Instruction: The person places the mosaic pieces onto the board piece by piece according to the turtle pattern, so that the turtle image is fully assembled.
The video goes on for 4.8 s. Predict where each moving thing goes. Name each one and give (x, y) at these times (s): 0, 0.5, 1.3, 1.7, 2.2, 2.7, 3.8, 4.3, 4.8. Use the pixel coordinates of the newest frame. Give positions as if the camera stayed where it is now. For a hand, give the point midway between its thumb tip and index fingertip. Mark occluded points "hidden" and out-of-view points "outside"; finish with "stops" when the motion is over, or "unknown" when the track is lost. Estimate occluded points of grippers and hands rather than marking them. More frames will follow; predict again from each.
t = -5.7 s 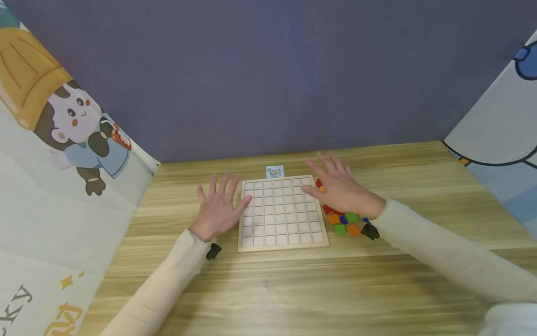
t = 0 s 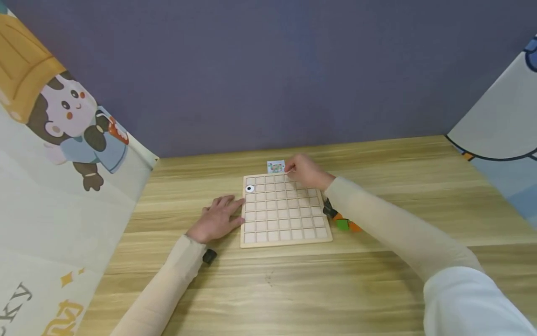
green square tile: (356, 185) (356, 185) (356, 185) (355, 188) (354, 188) (350, 187) (301, 183) (276, 190) (253, 197)
right hand: (288, 174) (313, 170) (348, 178) (358, 189) (360, 192) (357, 192) (306, 187) (281, 193) (257, 199)

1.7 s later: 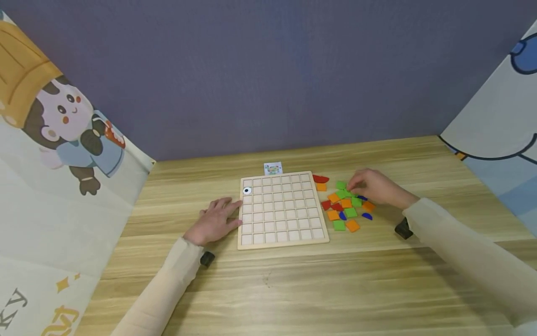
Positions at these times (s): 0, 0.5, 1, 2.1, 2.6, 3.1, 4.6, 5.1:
green square tile: (351, 191) (349, 192) (346, 191) (297, 186) (272, 194) (249, 201) stops
right hand: (353, 192) (356, 196) (352, 195) (302, 191) (277, 197) (253, 203) (264, 195) (308, 173)

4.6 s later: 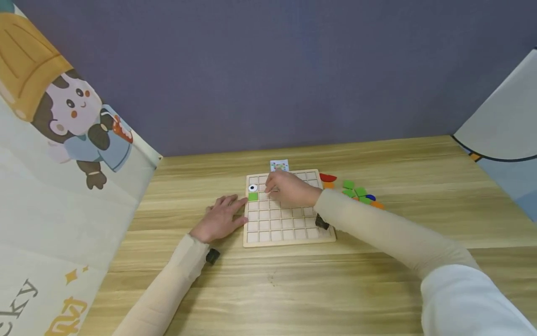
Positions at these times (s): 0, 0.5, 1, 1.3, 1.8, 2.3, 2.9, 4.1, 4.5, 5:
red quarter-circle tile: (332, 178) (332, 178) (332, 178) (330, 183) (335, 182) (332, 178) (335, 179) (308, 172) (278, 180) (263, 190)
right hand: (269, 195) (314, 174) (336, 184) (341, 186) (339, 184) (335, 180) (338, 179) (310, 175) (281, 183) (264, 192)

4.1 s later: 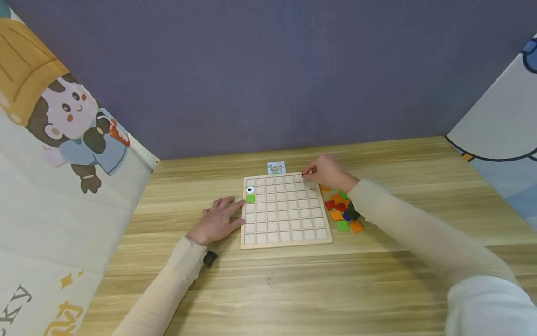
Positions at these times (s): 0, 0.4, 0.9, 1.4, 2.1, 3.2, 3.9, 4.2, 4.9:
red quarter-circle tile: (304, 175) (274, 183) (260, 192) stops
right hand: (306, 178) (276, 186) (260, 195) (259, 194) (278, 192) (326, 185) (349, 196) (348, 195) (342, 194)

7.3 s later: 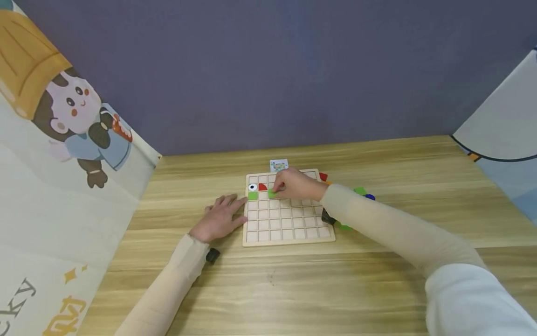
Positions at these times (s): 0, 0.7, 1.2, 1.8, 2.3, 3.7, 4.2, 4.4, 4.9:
green square tile: (350, 188) (350, 188) (350, 188) hidden hidden (346, 191) (341, 184) (334, 183) (319, 184)
right hand: (276, 196) (268, 197) (267, 198) (291, 188) (315, 185) (351, 193) (348, 188) (341, 189) (324, 190)

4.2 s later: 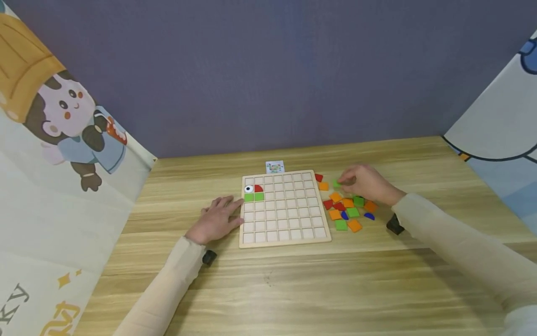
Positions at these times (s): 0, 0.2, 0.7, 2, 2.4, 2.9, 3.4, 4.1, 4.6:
green square tile: (336, 184) (330, 183) (315, 184) (259, 205) stops
right hand: (343, 188) (336, 189) (319, 190) (263, 207) (262, 208) (267, 206) (299, 185) (324, 178) (324, 178)

